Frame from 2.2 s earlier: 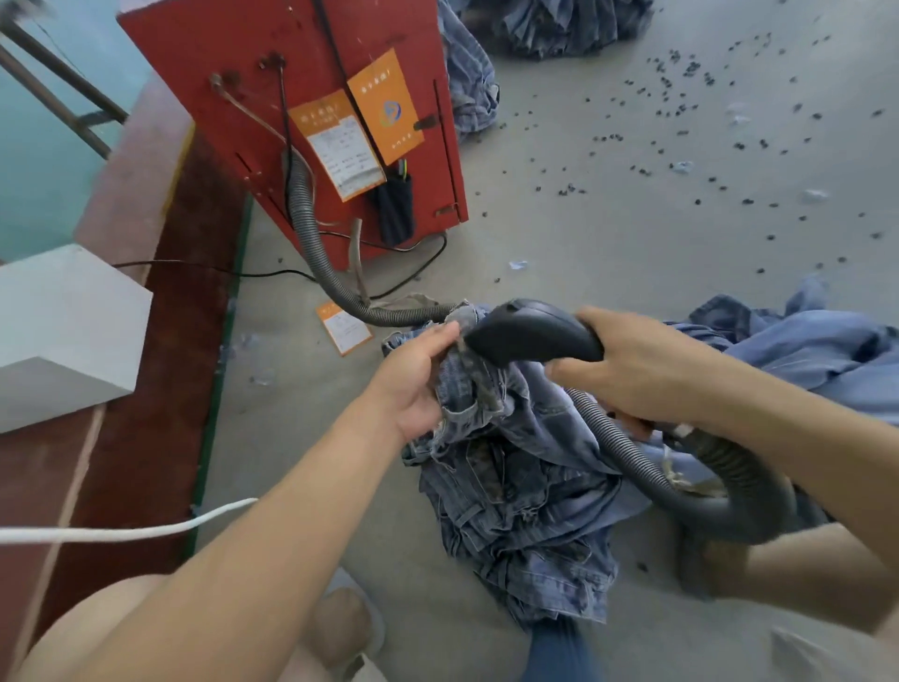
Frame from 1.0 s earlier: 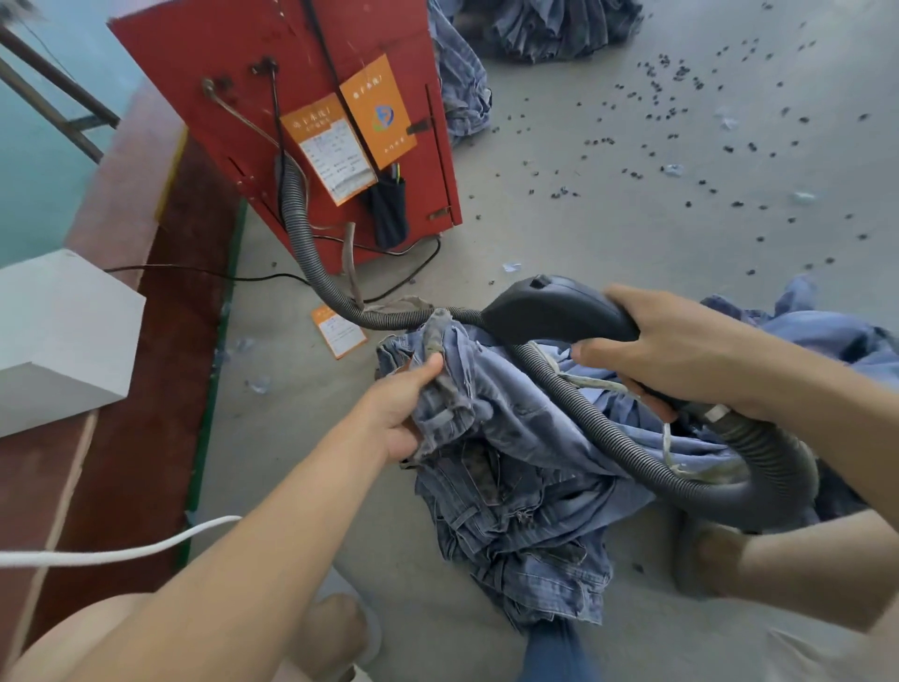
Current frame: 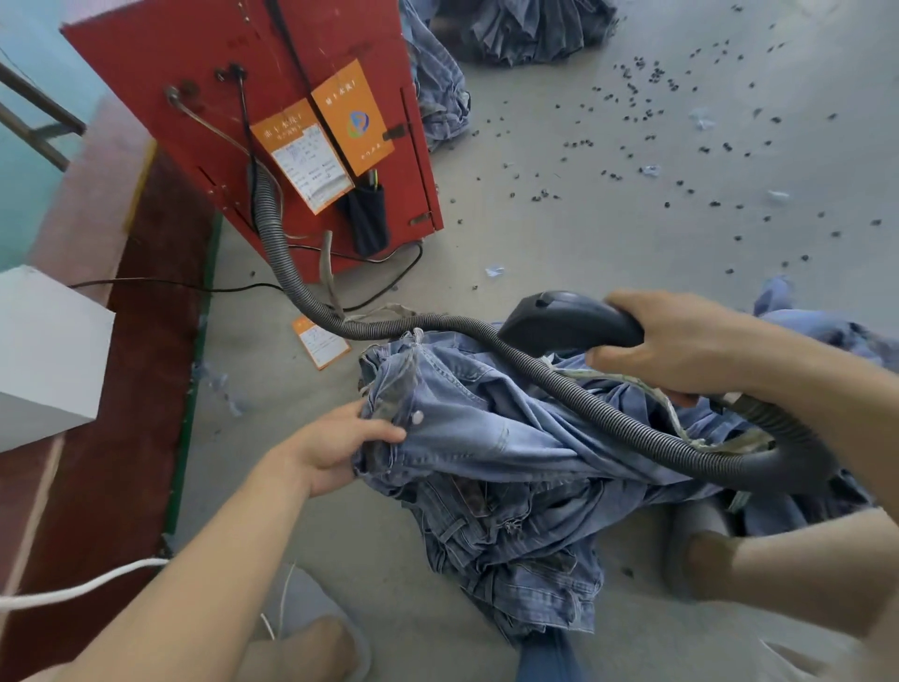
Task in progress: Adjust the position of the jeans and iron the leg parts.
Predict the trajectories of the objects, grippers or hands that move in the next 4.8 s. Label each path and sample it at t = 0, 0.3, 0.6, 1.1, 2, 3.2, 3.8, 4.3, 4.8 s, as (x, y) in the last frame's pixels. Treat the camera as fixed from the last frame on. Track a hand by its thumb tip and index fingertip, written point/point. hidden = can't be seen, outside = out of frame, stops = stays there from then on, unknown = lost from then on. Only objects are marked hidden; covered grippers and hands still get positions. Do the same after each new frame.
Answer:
black handheld nozzle with hose: (573, 322) (563, 342) (525, 342) (515, 315) (562, 274) (502, 325) (518, 283) (553, 266) (586, 313)
blue denim jeans: (492, 429) (481, 428) (486, 418) (503, 416) (497, 419) (499, 415) (502, 417) (490, 433) (487, 482)
left hand: (407, 444)/(418, 414) (390, 463)/(406, 434) (396, 376)/(423, 377) (420, 368)/(443, 364) (405, 338)/(436, 367) (398, 334)/(430, 326) (377, 321)/(435, 330) (388, 332)/(411, 346) (378, 431)/(411, 456)
right hand: (588, 351)/(604, 342) (581, 367)/(601, 359) (548, 379)/(562, 366) (529, 351)/(542, 343) (569, 305)/(581, 305) (518, 357)/(534, 348) (529, 317)/(542, 312) (562, 299)/(573, 295) (606, 342)/(621, 330)

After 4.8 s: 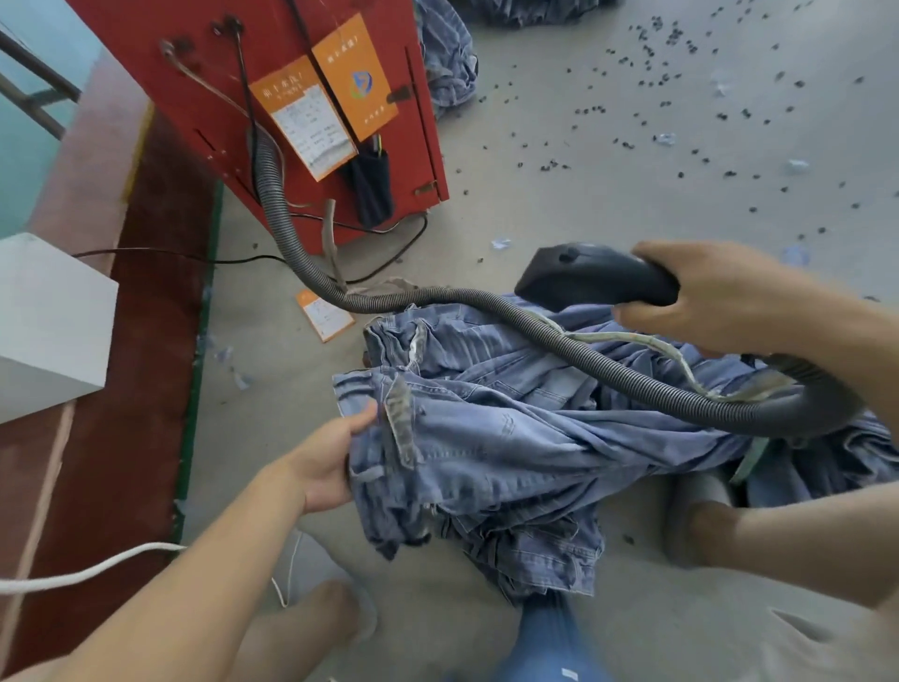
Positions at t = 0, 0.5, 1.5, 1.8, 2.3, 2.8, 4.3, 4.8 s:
black handheld nozzle with hose: (597, 277) (581, 384) (507, 423) (551, 393) (544, 405) (539, 399) (566, 302) (561, 399)
blue denim jeans: (492, 450) (491, 443) (484, 447) (480, 434) (477, 437) (478, 436) (496, 458) (488, 479)
left hand: (383, 399)/(417, 425) (426, 441)/(418, 441) (409, 422)/(411, 417) (407, 412)/(430, 413) (408, 419)/(433, 414) (409, 421)/(440, 412) (412, 520)/(434, 477) (377, 489)/(405, 470)
right hand: (617, 307)/(633, 295) (606, 408)/(597, 380) (534, 437)/(534, 414) (573, 414)/(572, 391) (574, 421)/(567, 399) (569, 415)/(566, 395) (583, 329)/(597, 320) (590, 413)/(579, 393)

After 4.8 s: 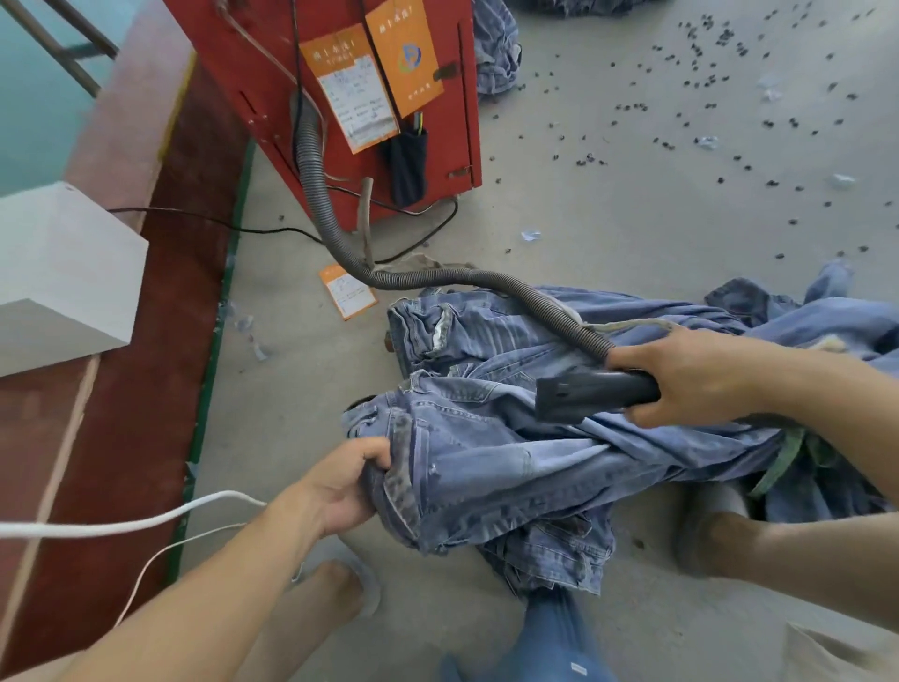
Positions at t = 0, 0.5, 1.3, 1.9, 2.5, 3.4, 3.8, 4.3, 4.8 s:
black handheld nozzle with hose: (597, 392) (606, 412) (553, 424) (534, 383) (539, 353) (576, 370) (568, 390) (525, 375) (531, 370)
blue denim jeans: (513, 467) (523, 470) (514, 469) (510, 455) (496, 456) (514, 465) (505, 469) (511, 460) (507, 458)
left hand: (402, 466)/(428, 452) (445, 480)/(458, 461) (425, 439)/(445, 429) (398, 407)/(420, 402) (334, 393)/(417, 418) (392, 466)/(404, 449) (385, 419)/(399, 424) (384, 443)/(397, 425) (385, 443)/(399, 428)
right hand: (626, 409)/(616, 389) (647, 426)/(629, 407) (589, 442)/(582, 421) (562, 407)/(556, 385) (563, 376)/(564, 358) (608, 390)/(595, 370) (603, 404)/(587, 382) (556, 396)/(546, 377) (562, 390)/(550, 372)

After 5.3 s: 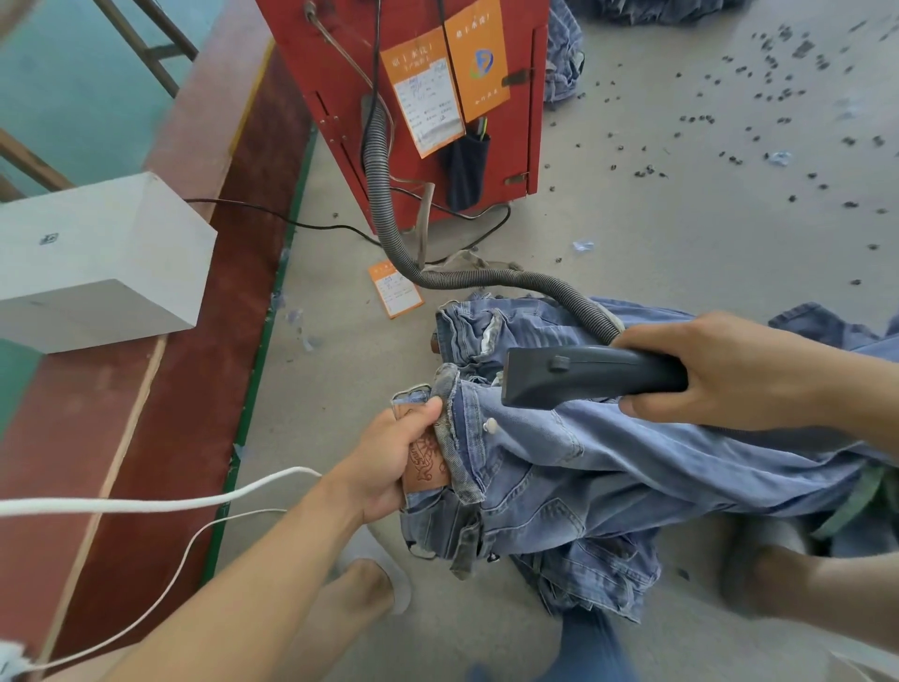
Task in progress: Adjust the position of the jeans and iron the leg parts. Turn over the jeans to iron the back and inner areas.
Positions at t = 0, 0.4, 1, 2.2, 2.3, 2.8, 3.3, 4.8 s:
black handheld nozzle with hose: (593, 374) (552, 391) (628, 388) (644, 287) (640, 290) (697, 197) (697, 248) (670, 297)
blue denim jeans: (576, 464) (582, 471) (583, 500) (579, 392) (574, 400) (630, 365) (631, 340) (619, 367)
left hand: (444, 402)/(471, 417) (466, 428)/(487, 431) (442, 550)/(463, 534) (433, 343)/(445, 325) (431, 343)/(441, 340) (562, 289)/(577, 237) (480, 171)/(503, 175) (499, 279)/(511, 266)
right hand: (621, 402)/(618, 382) (582, 416)/(588, 398) (658, 412)/(649, 388) (657, 322)/(672, 308) (652, 325)/(667, 315) (723, 240)/(744, 226) (724, 284)/(729, 264) (694, 330)/(692, 315)

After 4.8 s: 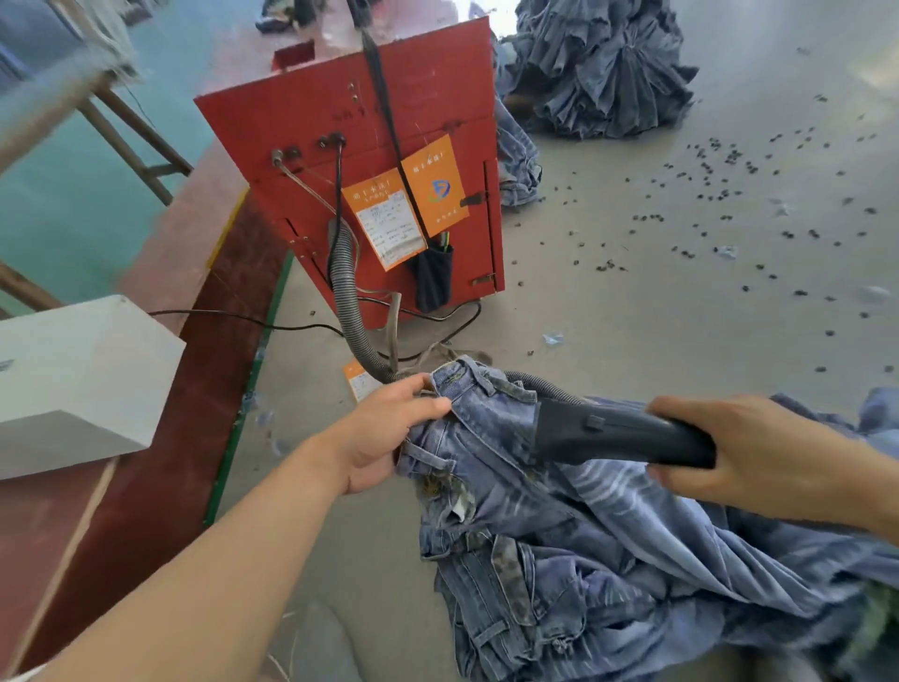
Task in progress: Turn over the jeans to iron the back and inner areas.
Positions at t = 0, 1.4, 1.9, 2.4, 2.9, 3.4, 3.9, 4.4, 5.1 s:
black handheld nozzle with hose: (621, 433) (642, 357) (644, 388) (711, 193) (536, 290) (629, 442) (590, 462) (586, 446) (495, 474)
blue denim jeans: (590, 485) (607, 490) (622, 480) (643, 530) (854, 613) stops
blue denim jeans: (491, 516) (491, 516) (491, 516) (491, 516) (491, 516) (491, 516) (492, 467) (469, 476) (486, 531)
left hand: (452, 408)/(465, 391) (551, 429)/(541, 419) (556, 441)/(532, 375) (578, 492)/(565, 440) (647, 562)/(678, 557) (408, 490)/(409, 493) (416, 485)/(411, 498) (390, 475)/(392, 497) (412, 495)/(414, 501)
right hand: (649, 471)/(645, 454) (664, 426)/(672, 389) (663, 442)/(680, 427) (717, 246)/(741, 248) (565, 325)/(571, 305) (659, 467)/(659, 445) (615, 471)/(613, 452) (609, 454)/(602, 429) (523, 499)/(524, 471)

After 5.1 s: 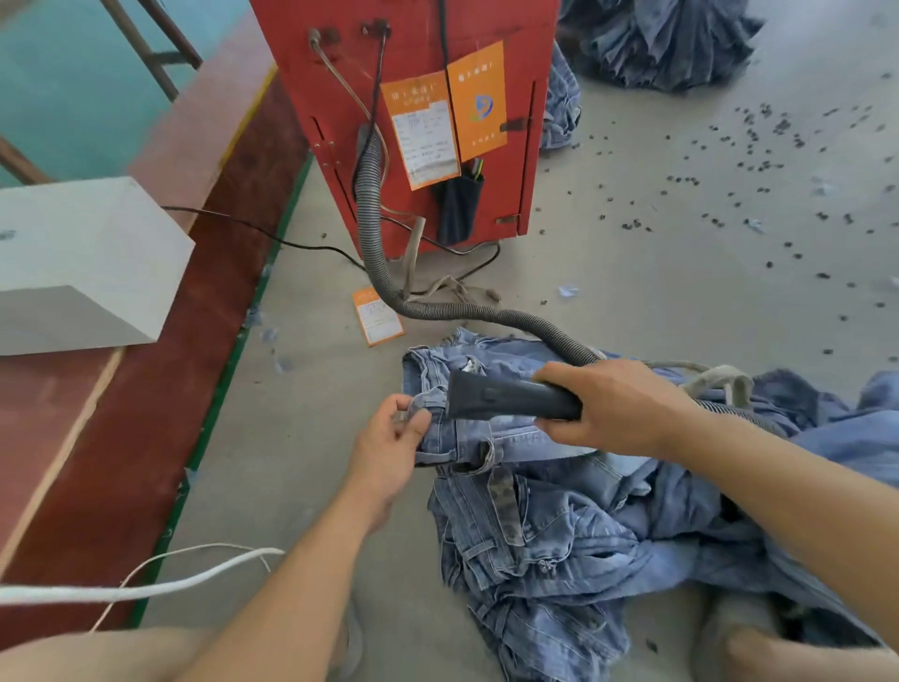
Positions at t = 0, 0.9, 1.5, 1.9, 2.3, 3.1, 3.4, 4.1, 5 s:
black handheld nozzle with hose: (514, 397) (636, 435) (619, 420) (605, 411) (606, 383) (593, 317) (677, 317) (591, 417) (515, 384)
blue denim jeans: (523, 429) (526, 435) (540, 441) (533, 442) (538, 443) (545, 456) (544, 449) (529, 465) (513, 459)
left hand: (425, 411)/(426, 417) (471, 474)/(471, 489) (512, 449)/(508, 460) (487, 397)/(488, 420) (478, 404)/(488, 429) (485, 420)/(518, 442) (483, 410)/(510, 436) (489, 462)/(497, 473) (433, 447)/(445, 458)
right hand: (541, 421)/(543, 397) (661, 457)/(659, 429) (647, 437)/(639, 412) (630, 428)/(623, 412) (630, 398)/(624, 384) (614, 337)/(603, 320) (711, 317)/(688, 298) (618, 431)/(597, 404) (533, 392)/(539, 382)

